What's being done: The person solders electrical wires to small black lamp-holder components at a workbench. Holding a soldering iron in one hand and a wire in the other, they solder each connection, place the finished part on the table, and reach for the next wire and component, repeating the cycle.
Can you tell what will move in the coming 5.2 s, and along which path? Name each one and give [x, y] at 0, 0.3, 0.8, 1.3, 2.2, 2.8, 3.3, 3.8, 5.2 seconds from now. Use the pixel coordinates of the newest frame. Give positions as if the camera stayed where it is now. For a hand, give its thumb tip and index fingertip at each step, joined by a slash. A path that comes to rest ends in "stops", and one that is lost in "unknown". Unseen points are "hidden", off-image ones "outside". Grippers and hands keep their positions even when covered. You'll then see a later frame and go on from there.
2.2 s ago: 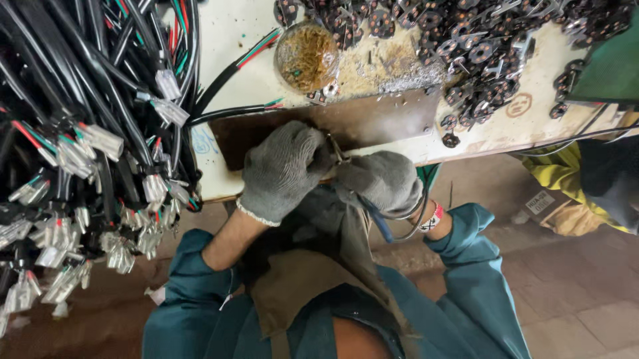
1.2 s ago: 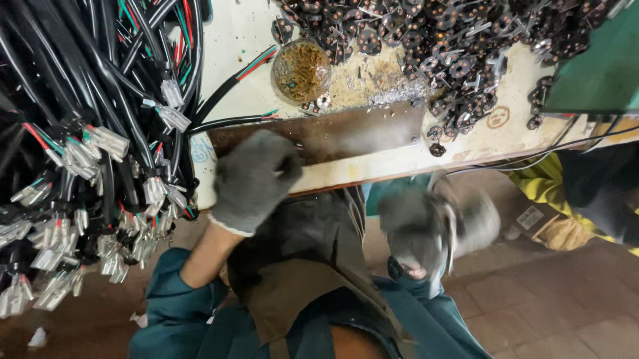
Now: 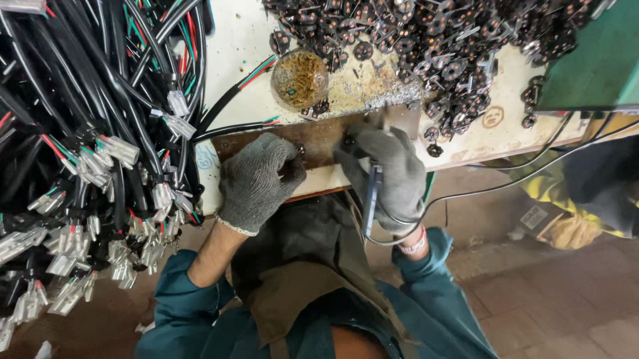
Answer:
blue-handled soldering iron: [375, 177] [336, 194] [402, 191] [395, 170] [388, 177] [405, 170] [396, 167] [361, 222] [377, 191]
small black lamp-holder disc: [300, 151] [299, 152] [297, 149] [298, 153] [322, 159] hidden hidden hidden hidden
small black lamp-holder disc: [349, 140] [347, 138] [343, 135] stops
black cable with red and green wires: hidden hidden hidden hidden hidden hidden hidden [293, 126] [316, 187]
left hand: [297, 162]/[291, 156] [298, 161]/[291, 160] [293, 162]/[290, 156] [294, 164]/[288, 158] [321, 181]/[312, 166] [325, 214]/[338, 190] [52, 117]/outside [308, 200]/[310, 190] [305, 188]/[302, 181]
right hand: [350, 154]/[369, 145] [333, 171]/[330, 156] [372, 162]/[395, 157] [355, 152]/[386, 142] [346, 162]/[356, 150] [384, 143]/[405, 142] [372, 143]/[394, 139] [334, 192]/[348, 187] [322, 187]/[348, 169]

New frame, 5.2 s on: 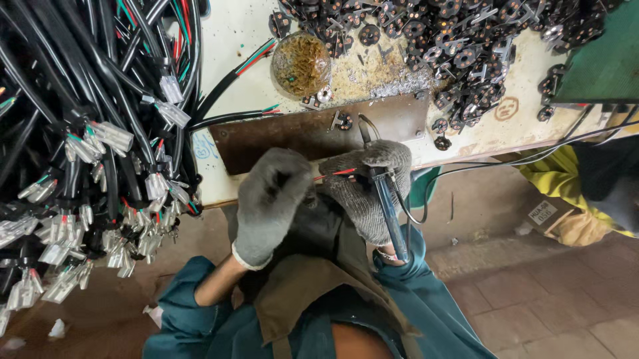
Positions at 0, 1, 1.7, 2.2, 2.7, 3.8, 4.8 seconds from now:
blue-handled soldering iron: [381, 184] [366, 193] [386, 182] [380, 171] [364, 172] [375, 200] [363, 200]
small black lamp-holder disc: [342, 122] [342, 122] [342, 122] [342, 122] [326, 132] stops
black cable with red and green wires: [318, 178] [297, 166] [329, 183] [286, 106] [311, 141] [319, 145] hidden
left hand: [306, 180]/[303, 172] [299, 181]/[299, 171] [321, 190]/[321, 183] [298, 105]/[287, 100] [312, 153]/[306, 144] [317, 156]/[311, 149] [323, 152]/[319, 141]
right hand: [324, 179]/[351, 161] [318, 188]/[340, 166] [332, 186]/[344, 175] [348, 146]/[363, 140] [326, 163]/[352, 145] [360, 177]/[357, 173] [345, 187]/[346, 177]

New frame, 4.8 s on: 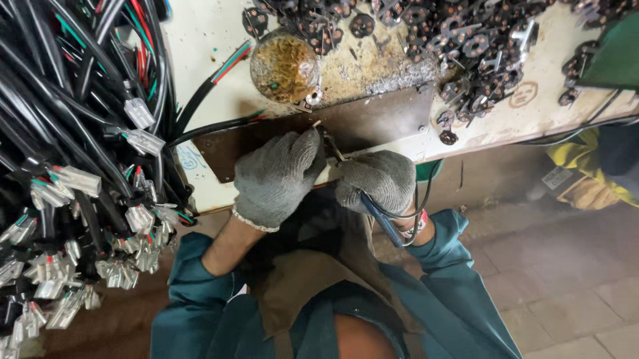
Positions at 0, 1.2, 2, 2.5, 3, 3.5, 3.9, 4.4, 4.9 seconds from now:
blue-handled soldering iron: [363, 194] [361, 191] [410, 194] [367, 155] [362, 184] [379, 173] [383, 180] [392, 172] [397, 165]
small black lamp-holder disc: [323, 133] [321, 133] [318, 139] [310, 139] [301, 139] [312, 141] [296, 132] [313, 133] [226, 32]
black cable with red and green wires: hidden hidden hidden hidden [295, 163] [315, 161] [307, 165] [314, 167] [272, 66]
left hand: [319, 147]/[313, 136] [320, 150]/[313, 135] [314, 149]/[308, 141] [311, 154]/[304, 145] [302, 166]/[294, 148] [315, 169]/[315, 162] [308, 174]/[307, 166] [317, 172]/[315, 168] [268, 81]/[262, 72]
right hand: [344, 180]/[344, 172] [339, 179]/[340, 172] [355, 169]/[375, 160] [335, 143]/[361, 129] [318, 168]/[328, 156] [335, 164]/[337, 157] [336, 170]/[339, 154] [338, 170]/[352, 160] [348, 146]/[363, 133]

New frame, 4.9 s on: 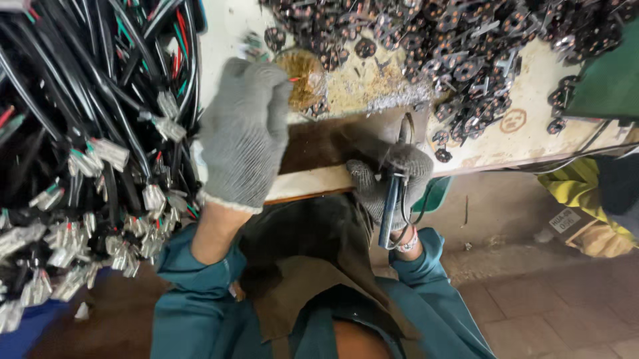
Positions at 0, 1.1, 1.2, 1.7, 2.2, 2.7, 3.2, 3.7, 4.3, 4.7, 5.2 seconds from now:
blue-handled soldering iron: [395, 182] [363, 185] [364, 188] [366, 185] [368, 209] [373, 207] [365, 212] [364, 211] [398, 186] [377, 197] [372, 175]
small black lamp-holder disc: [252, 45] hidden hidden hidden [325, 151] [326, 151] [328, 156] [326, 158] [300, 151] [304, 151] [302, 145]
black cable with red and green wires: [287, 80] [332, 180] [329, 166] [322, 153] hidden hidden hidden hidden hidden hidden hidden
left hand: [282, 92]/[277, 83] [320, 178]/[320, 170] [321, 174]/[319, 164] [317, 159]/[313, 150] [321, 160]/[314, 154] [322, 164]/[313, 159] [327, 170]/[313, 163] [330, 174]/[314, 163] [298, 161]/[293, 159] [301, 163]/[295, 159] [299, 157]/[293, 154]
right hand: [350, 161]/[365, 150] [329, 181]/[350, 161] [328, 181]/[349, 162] [330, 181]/[348, 154] [349, 195]/[349, 184] [353, 179]/[354, 176] [349, 202]/[344, 193] [343, 198]/[344, 188] [361, 148]/[371, 131] [369, 151]/[370, 153] [343, 146]/[365, 134]

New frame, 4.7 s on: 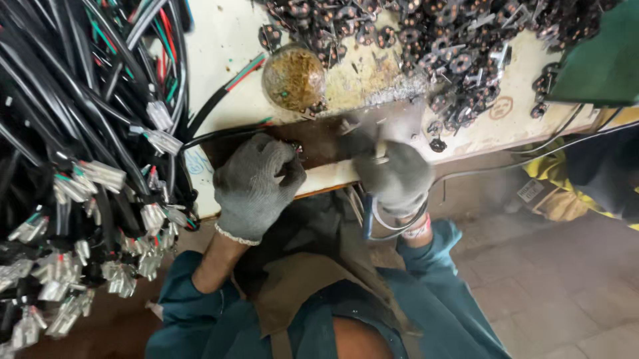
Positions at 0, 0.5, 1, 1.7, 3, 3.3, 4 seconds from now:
blue-handled soldering iron: [372, 189] [371, 170] [332, 191] [389, 190] [398, 156] [418, 175] [368, 175]
small black lamp-holder disc: [297, 149] [295, 143] [298, 144] [320, 149] hidden hidden hidden
black cable with red and green wires: hidden hidden hidden hidden hidden [334, 193] [310, 178]
left hand: [294, 161]/[288, 158] [292, 155]/[287, 153] [296, 156]/[287, 156] [316, 161]/[310, 159] [35, 175]/outside [280, 236]/[282, 215] [302, 190]/[302, 181]
right hand: [361, 143]/[363, 146] [339, 142]/[364, 130] [336, 158]/[330, 141] [355, 175]/[361, 157] [371, 132]/[391, 131] [355, 169]/[362, 143] [323, 178]/[333, 166]

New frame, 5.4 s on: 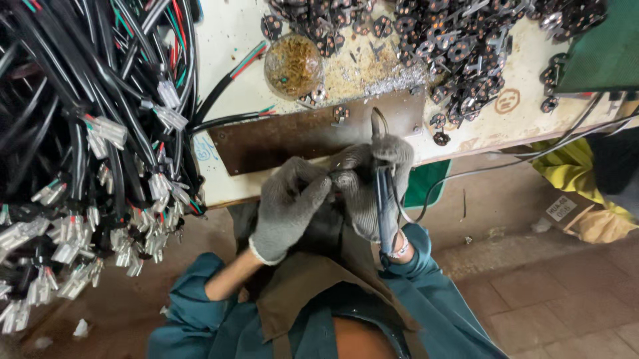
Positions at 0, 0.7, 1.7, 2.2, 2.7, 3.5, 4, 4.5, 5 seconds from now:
blue-handled soldering iron: [381, 177] [366, 162] [376, 194] [371, 196] [375, 190] [363, 197] [444, 207] [384, 161] [354, 201]
small black lamp-holder disc: [339, 114] [338, 120] [323, 133] [324, 136] [323, 131] [324, 137] [320, 134] [322, 139] [323, 130]
black cable with red and green wires: [332, 174] [290, 81] [318, 142] hidden hidden hidden hidden hidden [315, 138]
left hand: [326, 182]/[325, 184] [293, 90]/[281, 83] [314, 151]/[310, 140] [322, 150]/[314, 144] [324, 149]/[314, 139] [321, 154]/[313, 146] [317, 145]/[312, 143] [321, 156]/[313, 146] [321, 141]/[312, 141]
right hand: [337, 172]/[365, 158] [339, 137]/[364, 134] [353, 174]/[357, 166] [353, 178]/[351, 169] [354, 170]/[354, 165] [341, 192]/[347, 179] [379, 163]/[392, 161] [346, 143]/[359, 130] [332, 185]/[339, 176]

